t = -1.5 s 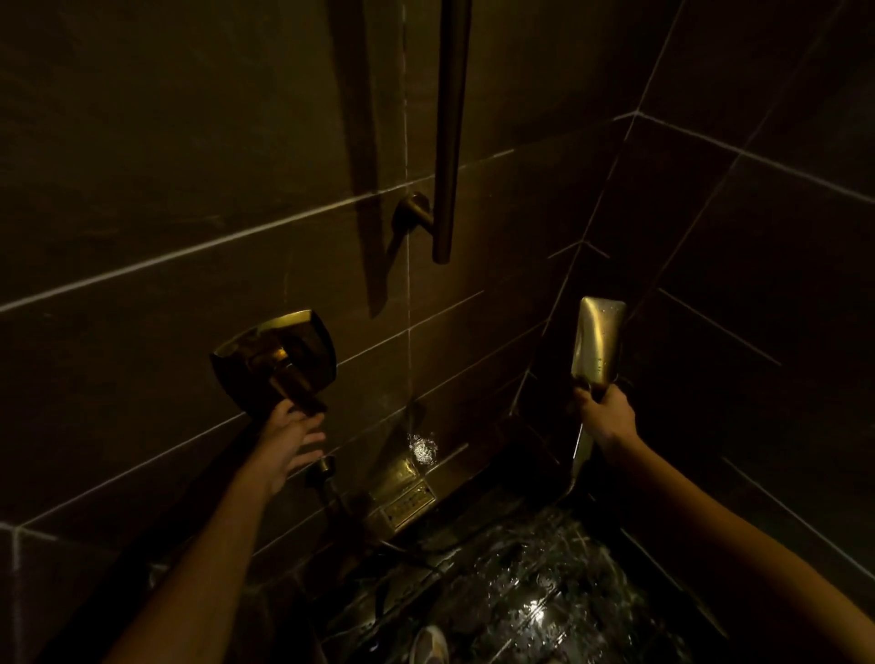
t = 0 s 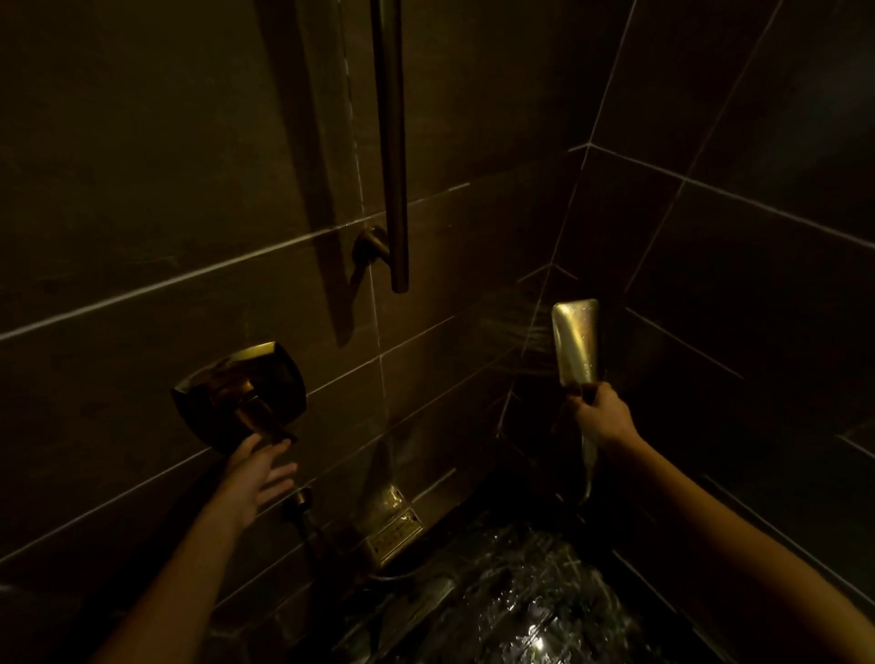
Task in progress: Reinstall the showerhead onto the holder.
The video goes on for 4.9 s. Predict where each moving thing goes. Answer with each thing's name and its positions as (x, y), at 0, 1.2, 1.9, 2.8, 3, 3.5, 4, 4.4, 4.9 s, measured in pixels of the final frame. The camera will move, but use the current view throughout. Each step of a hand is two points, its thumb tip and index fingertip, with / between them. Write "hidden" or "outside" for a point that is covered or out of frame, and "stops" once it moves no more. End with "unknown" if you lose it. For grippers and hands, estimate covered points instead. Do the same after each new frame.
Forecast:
rectangular metal handheld showerhead with hose: (580, 370) (569, 365) (560, 351) (635, 318) (658, 300) (700, 247) (711, 150) outside outside
left hand: (286, 446)/(264, 433) (278, 434)/(282, 430) (282, 432)/(283, 430) (438, 420)/(442, 417) (537, 381)/(539, 376) (659, 342)/(666, 328) (665, 269)/(673, 254) (640, 156)/(645, 144) outside
right hand: (571, 394)/(582, 391) (565, 393)/(574, 386) (557, 373)/(559, 363) (617, 336)/(613, 321) (643, 325)/(638, 304) (677, 281)/(663, 261) (680, 206)/(665, 192) (667, 67)/(649, 68) outside

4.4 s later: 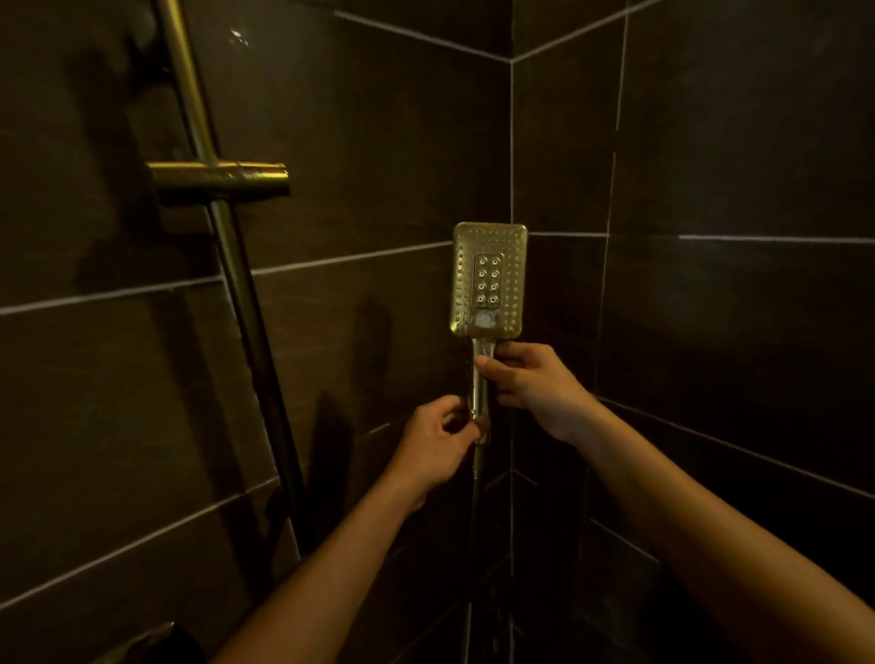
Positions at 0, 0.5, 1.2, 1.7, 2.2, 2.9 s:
rectangular metal handheld showerhead with hose: (485, 319) (397, 183) outside outside outside outside
left hand: (483, 422)/(488, 410) (338, 250)/(329, 214) (225, 236)/(234, 138) (222, 237)/(238, 140) (221, 237)/(237, 146) (234, 287)/(210, 173)
right hand: (479, 360)/(471, 358) (401, 236)/(390, 233) (290, 33)/(286, 29) outside (238, 11)/outside (304, 201)/(291, 177)

